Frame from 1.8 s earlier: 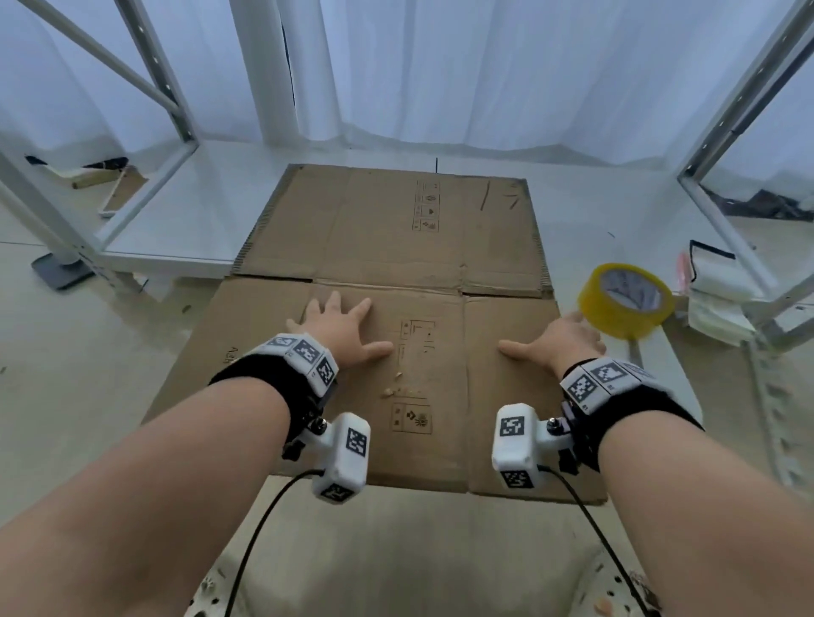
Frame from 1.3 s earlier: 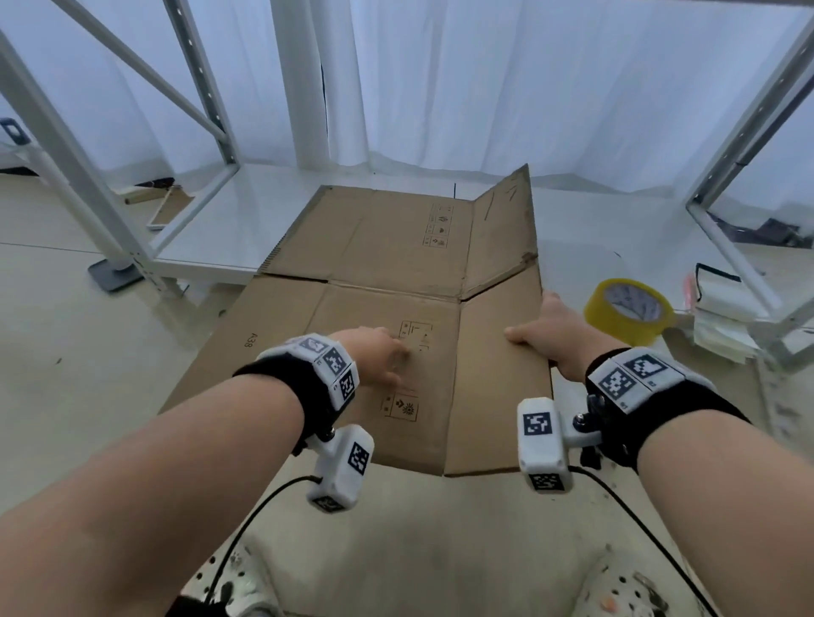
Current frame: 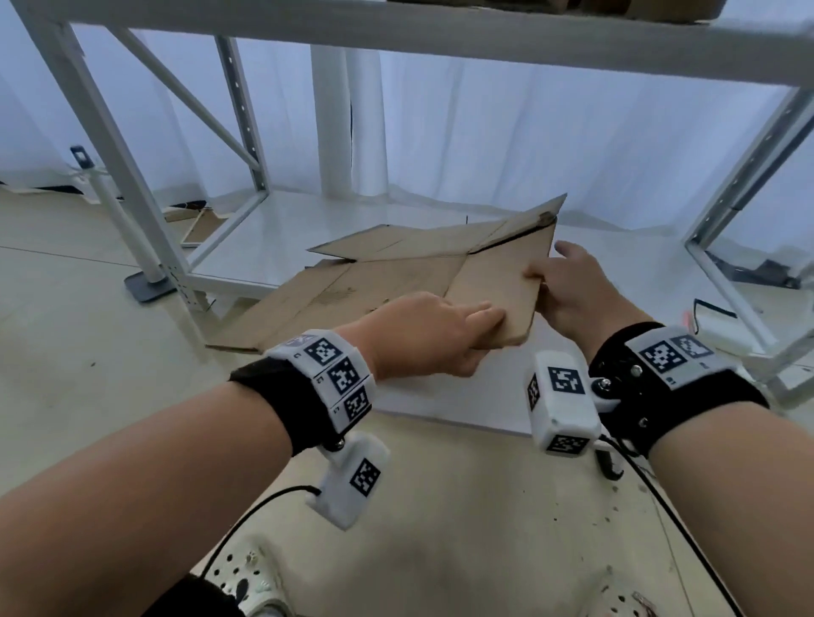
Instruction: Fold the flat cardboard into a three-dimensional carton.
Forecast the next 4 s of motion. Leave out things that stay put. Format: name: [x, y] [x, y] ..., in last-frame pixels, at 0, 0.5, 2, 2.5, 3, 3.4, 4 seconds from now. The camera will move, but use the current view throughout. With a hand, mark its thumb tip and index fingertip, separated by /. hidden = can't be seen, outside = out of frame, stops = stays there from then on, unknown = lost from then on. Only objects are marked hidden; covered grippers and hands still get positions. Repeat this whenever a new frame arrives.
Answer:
brown cardboard carton: [413, 274] [460, 230] [412, 266] [425, 297] [422, 298] [420, 297] [422, 289]
left hand: [483, 349]/[486, 321] [471, 186]/[472, 178] [315, 275]/[326, 272] [408, 401]/[410, 355] [395, 380]/[388, 360] [397, 361]/[382, 351] [382, 338]/[394, 325]
right hand: [524, 272]/[527, 242] [494, 217]/[506, 206] [492, 273]/[487, 258] [525, 359]/[504, 338] [431, 383]/[457, 359] [405, 416]/[449, 357] [425, 370]/[440, 364]

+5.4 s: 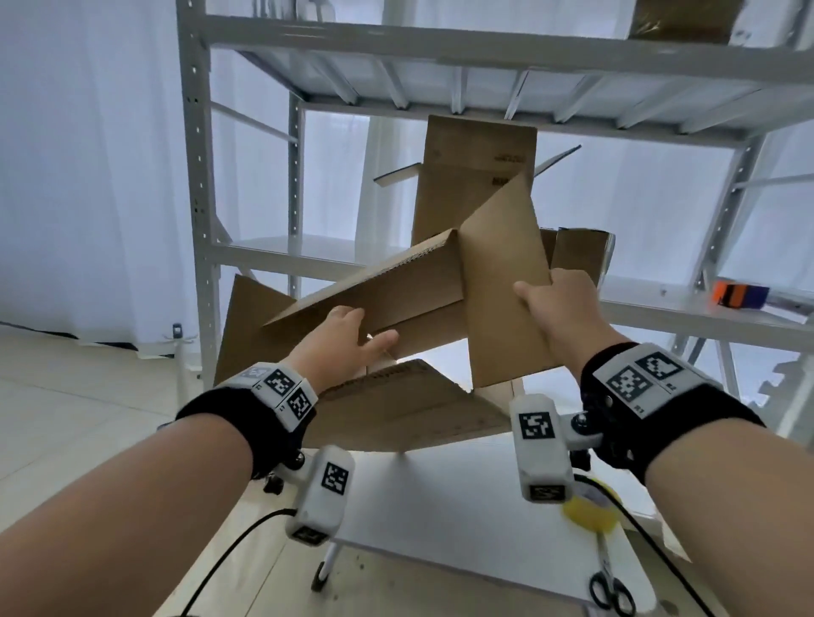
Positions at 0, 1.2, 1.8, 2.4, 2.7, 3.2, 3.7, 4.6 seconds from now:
brown cardboard carton: [401, 324] [451, 384] [429, 449] [431, 449] [433, 444] [445, 430] stops
left hand: [394, 332]/[367, 312] [359, 320]/[364, 325] [360, 336]/[358, 338] [374, 352]/[334, 307] [379, 415]/[346, 347] [393, 387]/[365, 348] [391, 378]/[359, 365] [446, 381]/[440, 312]
right hand: [515, 279]/[522, 290] [547, 372]/[546, 373] [528, 431]/[525, 436] [530, 355]/[541, 342] [523, 342]/[546, 332] [529, 338]/[533, 347] [532, 360]/[532, 377] [524, 364]/[521, 380]

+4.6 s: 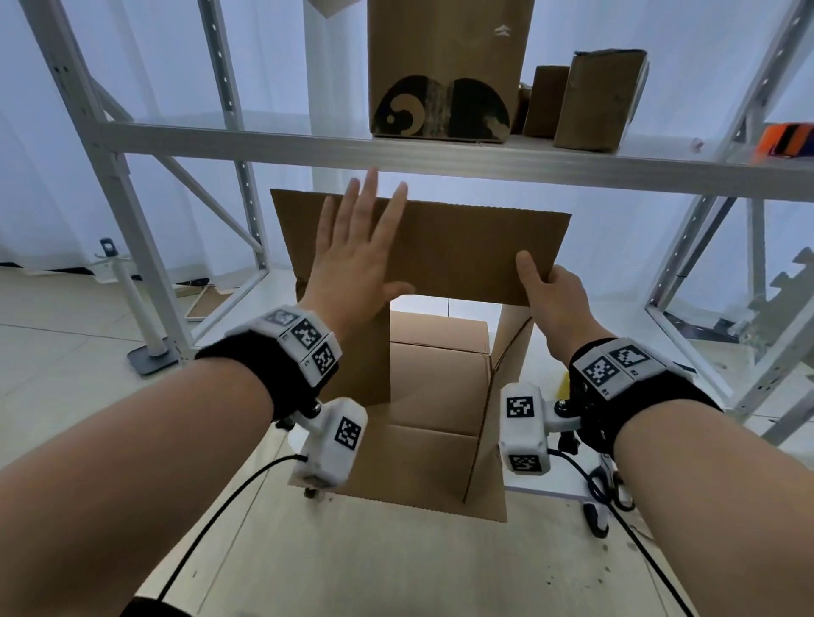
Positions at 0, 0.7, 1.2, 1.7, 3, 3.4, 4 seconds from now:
brown cardboard carton: [420, 343] [423, 347] [418, 348] [413, 350] [405, 347] [397, 336] [368, 260]
left hand: [417, 281]/[400, 181] [428, 243]/[416, 205] [413, 242]/[395, 237] [399, 230]/[389, 222] [353, 443]/[323, 476] [349, 408]/[353, 402] [187, 282]/[196, 282]
right hand: [523, 248]/[518, 270] [504, 327]/[518, 286] [498, 308]/[506, 305] [509, 282]/[513, 271] [506, 326]/[500, 296] [486, 282]/[486, 273] [515, 154]/[513, 167]

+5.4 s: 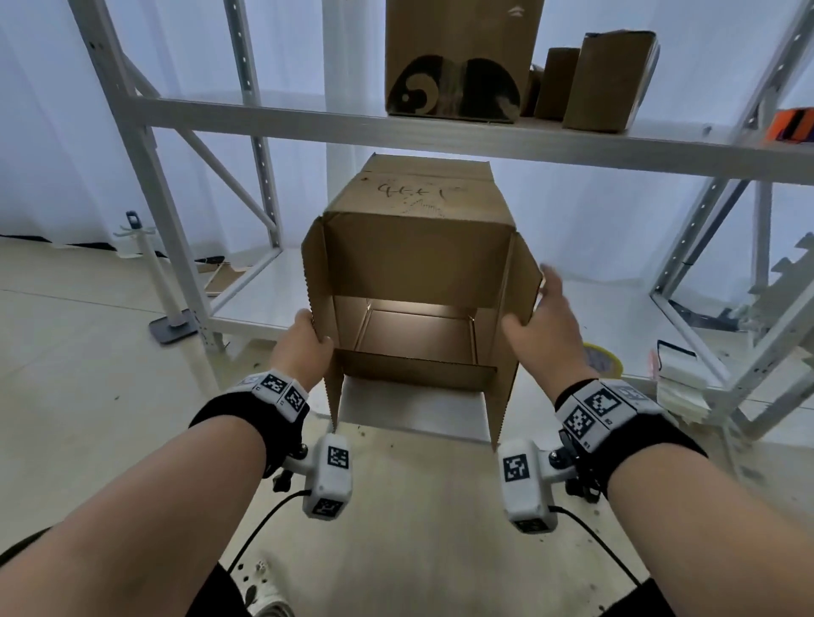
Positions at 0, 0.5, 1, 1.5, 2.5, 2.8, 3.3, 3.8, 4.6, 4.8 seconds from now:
brown cardboard carton: [417, 286] [423, 281] [420, 273] [436, 274] [431, 273] [427, 270] [444, 267] [445, 265] [433, 287] [430, 285]
left hand: [323, 336]/[318, 325] [333, 333]/[326, 315] [317, 343]/[317, 347] [324, 341]/[324, 345] [343, 251]/[349, 226] [362, 252]/[372, 212] [401, 247]/[392, 207] [401, 238]/[384, 206] [393, 253]/[366, 228] [398, 254]/[372, 230]
right hand: [509, 315]/[534, 271] [403, 353]/[413, 341] [428, 348]/[397, 310] [427, 318]/[396, 277] [447, 263]/[437, 210] [456, 256]/[428, 209] [483, 243]/[452, 209] [527, 245]/[524, 230] [532, 262]/[523, 239] [512, 255]/[516, 237]

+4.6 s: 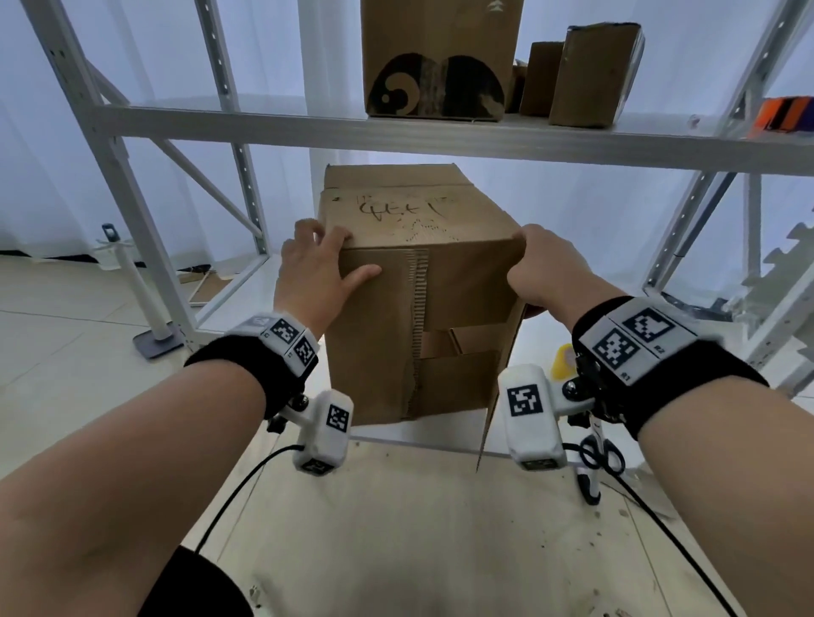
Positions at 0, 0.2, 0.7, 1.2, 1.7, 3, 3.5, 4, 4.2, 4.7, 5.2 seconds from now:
brown cardboard carton: [420, 299] [416, 297] [413, 290] [417, 284] [364, 280] [415, 309] [417, 331] [416, 321] [416, 319] [417, 314] [409, 297]
left hand: [376, 265]/[346, 238] [381, 265]/[353, 240] [384, 264]/[370, 230] [436, 269]/[416, 222] [349, 242]/[327, 205] [318, 309]/[313, 320] [328, 350]/[322, 348] [339, 398]/[309, 387] [349, 389]/[318, 364] [337, 365]/[312, 345] [312, 307]/[265, 259]
right hand: [521, 269]/[511, 245] [500, 263]/[504, 243] [467, 274]/[505, 215] [454, 269]/[505, 261] [432, 289]/[453, 299] [490, 283]/[535, 257] [491, 346]/[515, 345] [486, 352]/[518, 342] [486, 353]/[516, 344] [493, 356]/[512, 353] [502, 287]/[521, 308]

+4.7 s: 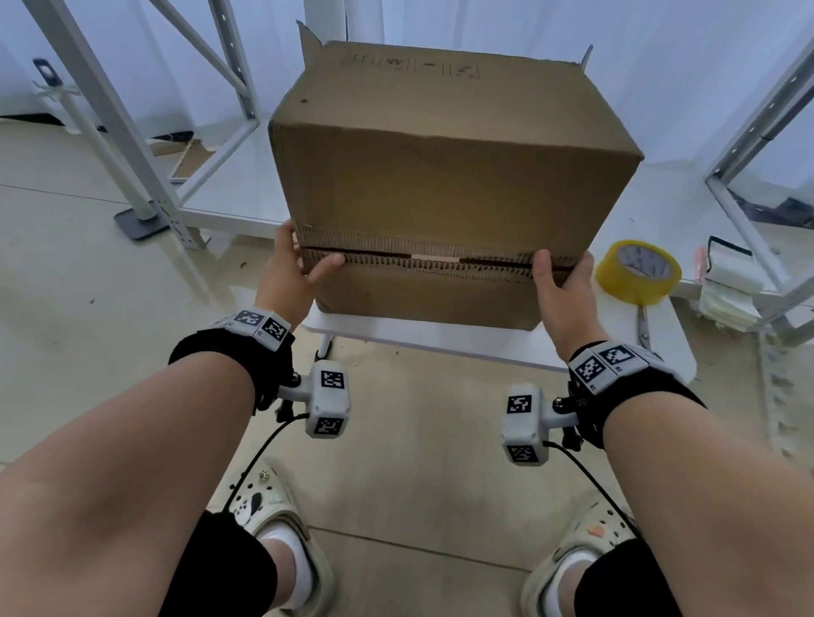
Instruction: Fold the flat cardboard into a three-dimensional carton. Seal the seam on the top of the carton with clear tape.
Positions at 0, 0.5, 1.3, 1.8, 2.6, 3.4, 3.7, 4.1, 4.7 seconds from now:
brown cardboard carton: [445, 191] [443, 164] [410, 178] [425, 241] [412, 254] [407, 251] [389, 244] [339, 210] [339, 210]
left hand: [342, 254]/[309, 227] [303, 164]/[224, 79] outside [238, 102]/[216, 96] [328, 113]/[295, 100] [362, 107]/[327, 93] [468, 108]/[433, 82] [604, 249]/[611, 228] [615, 290]/[643, 263]
right hand: [541, 250]/[562, 248] [587, 143]/[603, 180] outside [574, 71]/[556, 78] [513, 137]/[557, 100] [526, 109]/[539, 100] [618, 157]/[611, 156] [723, 269]/[710, 265] [642, 330]/[664, 342]

